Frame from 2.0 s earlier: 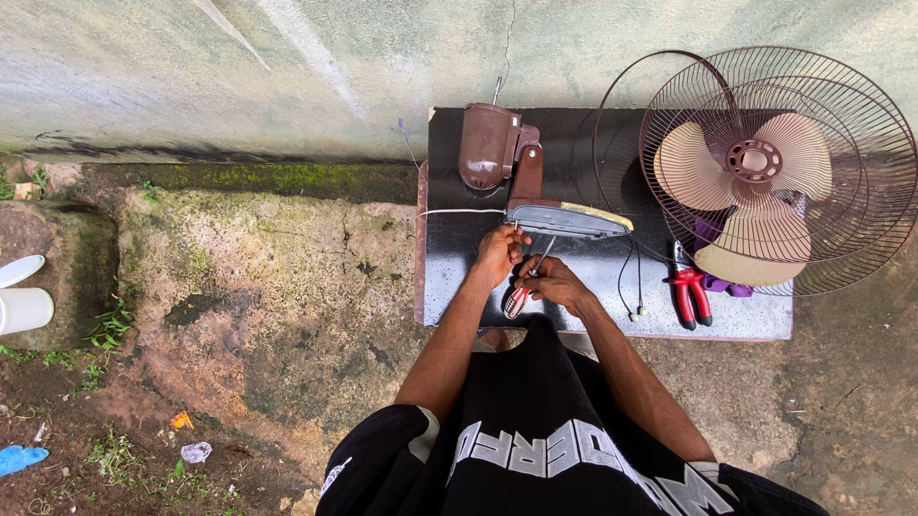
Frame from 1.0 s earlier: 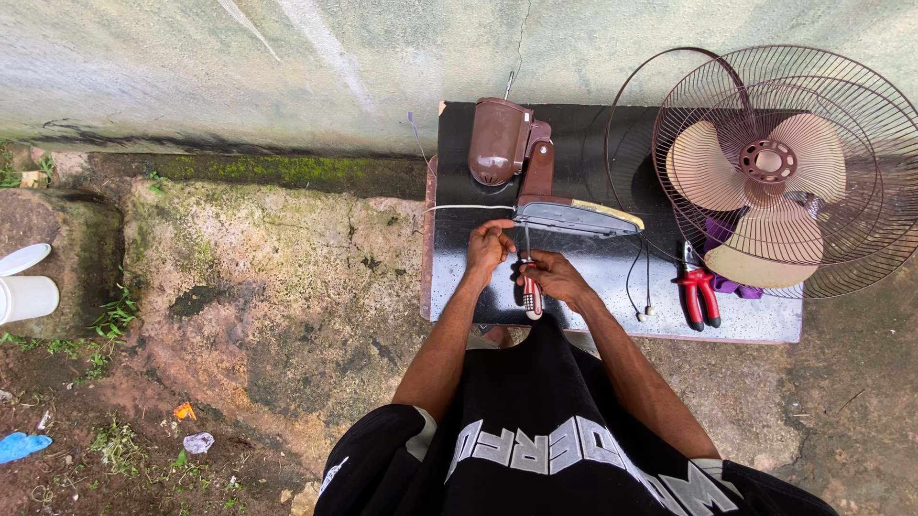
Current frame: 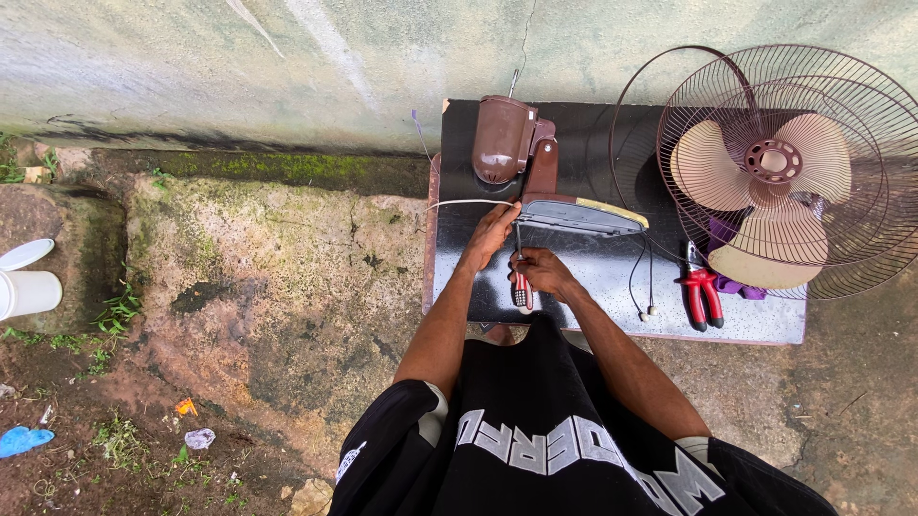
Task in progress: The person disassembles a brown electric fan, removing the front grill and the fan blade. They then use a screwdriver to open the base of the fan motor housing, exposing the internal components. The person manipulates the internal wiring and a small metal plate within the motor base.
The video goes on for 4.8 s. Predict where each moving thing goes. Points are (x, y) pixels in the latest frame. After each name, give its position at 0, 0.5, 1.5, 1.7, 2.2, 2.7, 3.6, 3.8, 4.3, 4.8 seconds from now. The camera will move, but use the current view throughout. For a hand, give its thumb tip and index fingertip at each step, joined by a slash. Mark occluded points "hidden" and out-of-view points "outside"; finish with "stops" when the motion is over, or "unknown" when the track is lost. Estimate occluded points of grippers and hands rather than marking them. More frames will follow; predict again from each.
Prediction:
left hand: (517, 207)/(513, 202) (524, 204)/(514, 197) (545, 188)/(533, 195) (547, 188)/(536, 194) (546, 187)/(535, 192) (547, 186)/(536, 193) (547, 189)/(532, 192) stops

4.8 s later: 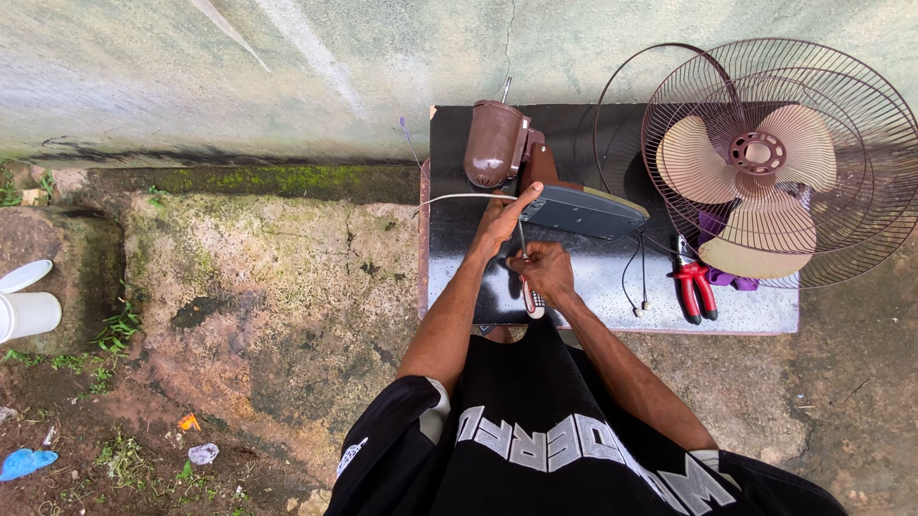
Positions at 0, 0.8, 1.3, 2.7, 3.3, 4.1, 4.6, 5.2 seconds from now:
red and white handled screwdriver: (529, 282) (513, 280) (516, 283) (517, 287) (519, 287) (516, 283) (509, 277) (515, 284)
left hand: (536, 190)/(519, 197) (535, 188)/(519, 198) (539, 189)/(521, 196) (535, 192)/(533, 209) (536, 188)/(530, 215) (537, 187)/(526, 219) (534, 188)/(524, 218) (528, 188)/(518, 209)

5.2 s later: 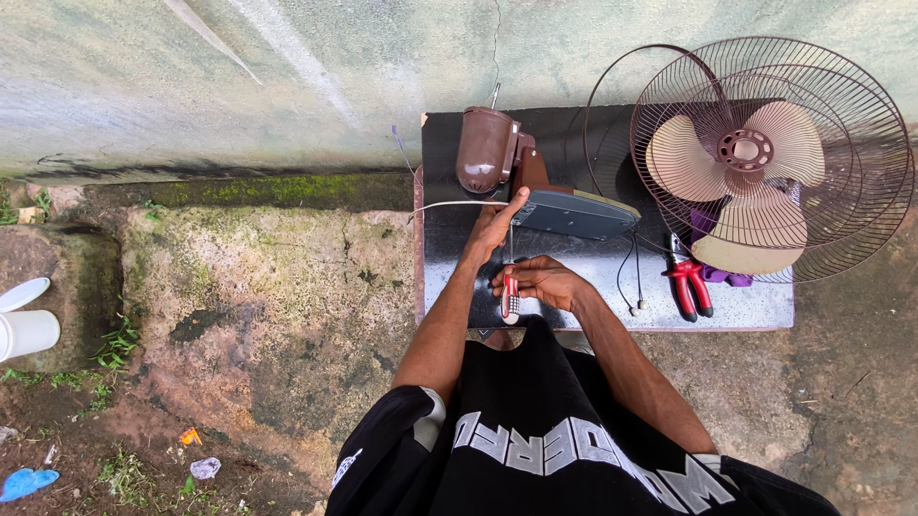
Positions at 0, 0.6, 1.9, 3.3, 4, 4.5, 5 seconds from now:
red and white handled screwdriver: (511, 287) (516, 281) (515, 283) (533, 287) (521, 288) (527, 290) (518, 288)
left hand: (521, 191)/(512, 212) (508, 214)/(511, 210) (509, 217)/(510, 208) (512, 222)/(512, 212) (527, 223)/(518, 212) (523, 223)/(518, 213) (520, 223)/(519, 212)

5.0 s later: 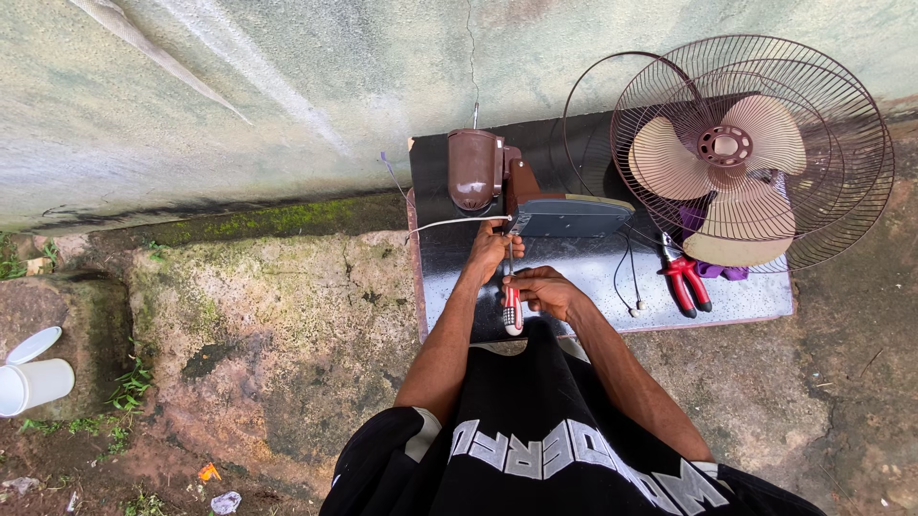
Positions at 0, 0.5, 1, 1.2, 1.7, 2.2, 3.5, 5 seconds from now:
red and white handled screwdriver: (512, 298) (509, 299) (507, 298) (514, 300) (515, 299) (529, 302) (543, 294) (535, 294)
right hand: (508, 282)/(507, 286) (508, 278)/(503, 285) (507, 286)/(502, 286) (500, 285)/(511, 287) (502, 287)/(511, 286) (516, 293)/(524, 289) (532, 272)/(523, 277) (526, 273)/(516, 278)

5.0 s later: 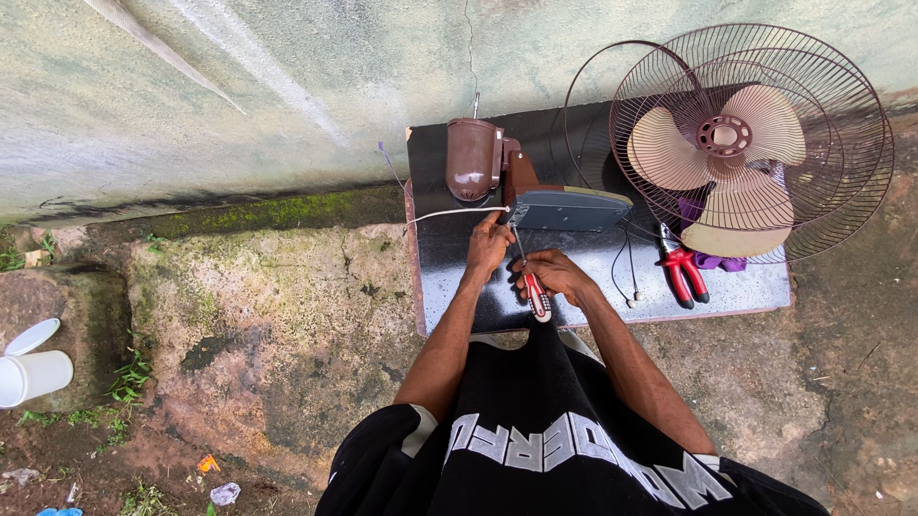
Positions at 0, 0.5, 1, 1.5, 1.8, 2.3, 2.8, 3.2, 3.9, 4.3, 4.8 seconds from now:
red and white handled screwdriver: (534, 287) (526, 291) (516, 289) (516, 290) (519, 292) (515, 289) (517, 290) (517, 289) (515, 291) (522, 294) (514, 294)
left hand: (506, 227)/(504, 208) (502, 227)/(502, 211) (509, 227)/(502, 211) (505, 229)/(501, 212) (504, 226)/(501, 213) (512, 229)/(510, 219) (505, 237)/(504, 214) (498, 228)/(507, 233) (518, 209)/(501, 238) (516, 209)/(509, 237) (513, 207)/(517, 232)
right hand: (525, 265)/(515, 270) (514, 277)/(515, 270) (514, 272)/(509, 271) (509, 276)/(516, 275) (506, 276)/(518, 281) (511, 270)/(507, 280) (512, 273)/(510, 278) stops

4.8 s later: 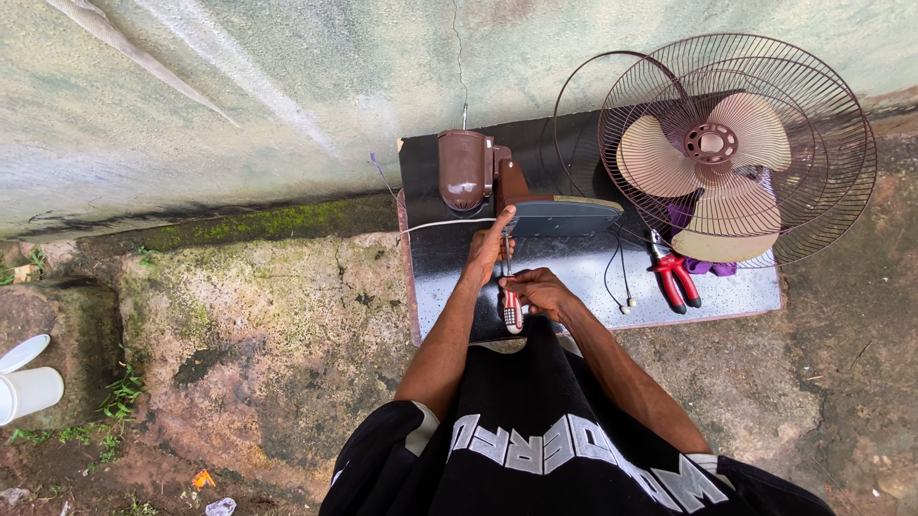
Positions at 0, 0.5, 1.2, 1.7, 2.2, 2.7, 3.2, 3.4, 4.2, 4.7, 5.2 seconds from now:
left hand: (508, 213)/(512, 237) (508, 212)/(511, 236) (509, 211)/(513, 234) (510, 211)/(513, 232) (509, 212)/(513, 230) (510, 210)/(514, 229) (508, 209)/(511, 227) (510, 210)/(513, 230) (512, 210)/(514, 229) (496, 212)/(512, 230) (505, 232)/(513, 237)

